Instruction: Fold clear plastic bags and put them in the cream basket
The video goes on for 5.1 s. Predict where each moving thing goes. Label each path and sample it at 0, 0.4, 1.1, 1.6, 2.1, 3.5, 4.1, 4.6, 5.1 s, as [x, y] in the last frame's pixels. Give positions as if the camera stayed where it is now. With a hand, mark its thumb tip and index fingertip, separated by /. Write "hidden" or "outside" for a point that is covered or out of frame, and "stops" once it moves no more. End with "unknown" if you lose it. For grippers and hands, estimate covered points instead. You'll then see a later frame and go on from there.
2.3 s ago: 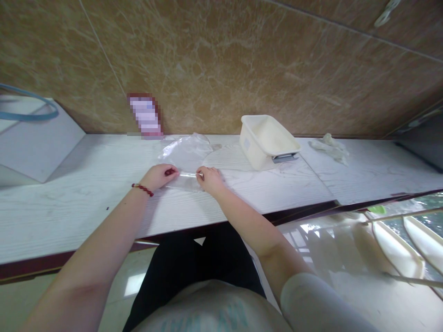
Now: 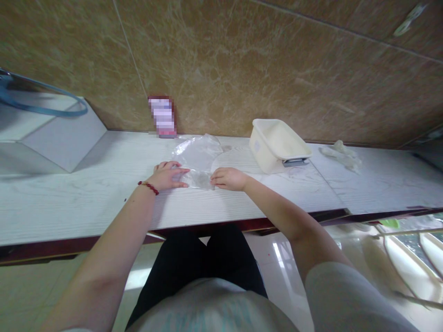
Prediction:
clear plastic bag: [197, 180] [196, 179] [191, 172] [205, 161] [204, 167] [206, 164] [206, 163] [204, 164] [203, 162]
left hand: [187, 186]/[188, 171] [187, 186]/[188, 171] [188, 175]/[194, 165] [203, 152]/[205, 154] [201, 156]/[209, 159] [199, 154]/[208, 156] [204, 156]/[202, 158] [199, 152]/[198, 156] [193, 151]/[195, 157]
right hand: [217, 186]/[210, 186] [212, 181]/[206, 179] [200, 168]/[197, 168] [211, 145]/[211, 153] [207, 161]/[210, 163] [213, 162]/[209, 159] [211, 154]/[209, 156] [203, 160]/[206, 162] [207, 154]/[208, 161]

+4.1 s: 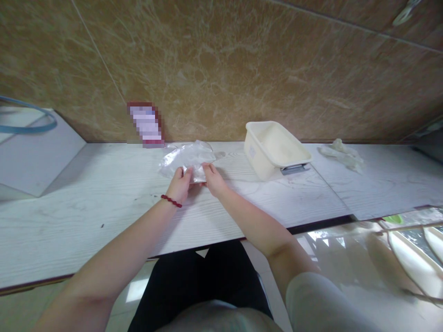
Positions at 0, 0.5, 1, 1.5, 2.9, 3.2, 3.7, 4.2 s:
left hand: [194, 168]/[192, 169] [187, 163]/[188, 168] [181, 162]/[184, 169] [184, 162]/[190, 165] [192, 164]/[193, 173] [189, 163]/[200, 165] [189, 164]/[197, 167] [188, 164]/[190, 174]
right hand: [202, 164]/[201, 166] [194, 172]/[197, 174] [197, 165]/[199, 172] [210, 160]/[208, 166] [199, 166]/[200, 175] [205, 162]/[205, 168] [202, 164]/[200, 167] [200, 164]/[199, 172]

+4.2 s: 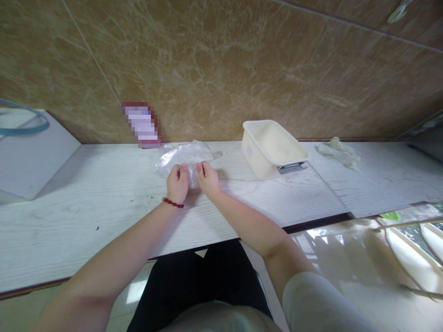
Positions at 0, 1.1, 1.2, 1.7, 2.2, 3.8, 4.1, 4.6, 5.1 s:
clear plastic bag: [192, 176] [193, 174] [193, 174] [189, 171] [192, 165] [278, 154] [275, 159] hidden hidden
right hand: [197, 164]/[196, 172] [201, 162]/[198, 168] [201, 162]/[198, 168] [192, 166]/[194, 170] [196, 164]/[199, 166] [279, 154]/[276, 152] [275, 160]/[272, 158] [269, 165]/[269, 164] [268, 163]/[268, 161]

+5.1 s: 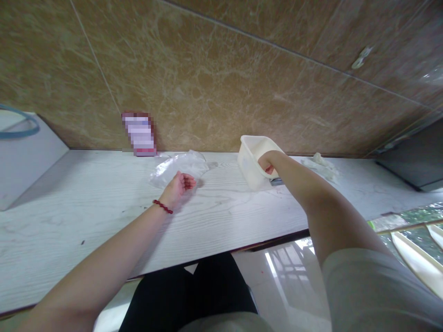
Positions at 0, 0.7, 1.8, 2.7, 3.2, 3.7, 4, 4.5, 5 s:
left hand: [180, 172]/[192, 178] [184, 173]/[192, 179] [180, 175]/[182, 177] [187, 196]/[189, 188] [185, 184]/[186, 185] [185, 182]/[185, 184] [183, 185]/[183, 184] [181, 185]/[181, 184] [178, 176]/[178, 179]
right hand: [261, 175]/[261, 173] [266, 169]/[267, 169] [190, 191]/[191, 184] [193, 195]/[190, 183] [192, 190]/[189, 181] [191, 184]/[190, 181] [192, 184]/[191, 183] stops

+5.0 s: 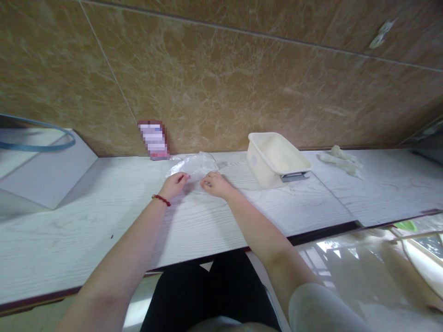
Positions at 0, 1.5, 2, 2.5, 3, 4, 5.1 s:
clear plastic bag: [193, 172] [192, 176] [194, 174] [191, 175] [191, 174] [184, 175] [175, 162]
left hand: [189, 176]/[190, 179] [190, 190]/[191, 190] [191, 184]/[188, 185] [192, 185]/[188, 184] [190, 181]/[189, 181] [174, 168]/[173, 169] [154, 162]/[151, 162]
right hand: [201, 185]/[201, 185] [198, 190]/[196, 180] [204, 182]/[201, 180] [195, 186]/[195, 185] [197, 185]/[196, 184] [196, 181]/[191, 179] [194, 188]/[191, 179]

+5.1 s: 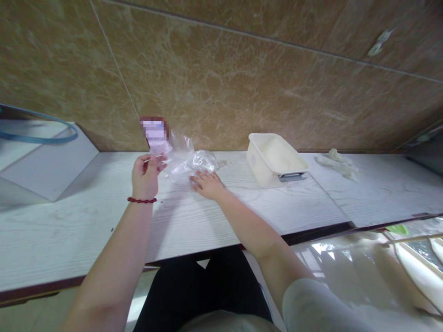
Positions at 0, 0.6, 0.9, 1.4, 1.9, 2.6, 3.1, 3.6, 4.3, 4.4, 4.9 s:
clear plastic bag: [176, 159] [161, 161] [147, 161] [119, 166] [138, 166] [183, 185] [184, 183] [189, 177] [193, 174] [192, 173] [178, 170]
left hand: [156, 157]/[154, 158] [134, 154]/[132, 156] [115, 152]/[116, 156] [79, 158]/[93, 152] [116, 154]/[125, 154] [186, 174]/[190, 173] [187, 176]/[193, 172] [169, 193]/[183, 165] [179, 176]/[178, 174] [177, 174]/[177, 173] [156, 170]/[157, 170]
right hand: [194, 186]/[191, 177] [194, 184]/[193, 175] [195, 182]/[193, 174] [195, 181]/[193, 173] [195, 179]/[194, 171] [197, 180]/[195, 163] [197, 178]/[199, 176] [211, 162]/[214, 164] [212, 162]/[215, 162] [211, 163]/[214, 162] [198, 164]/[200, 158]

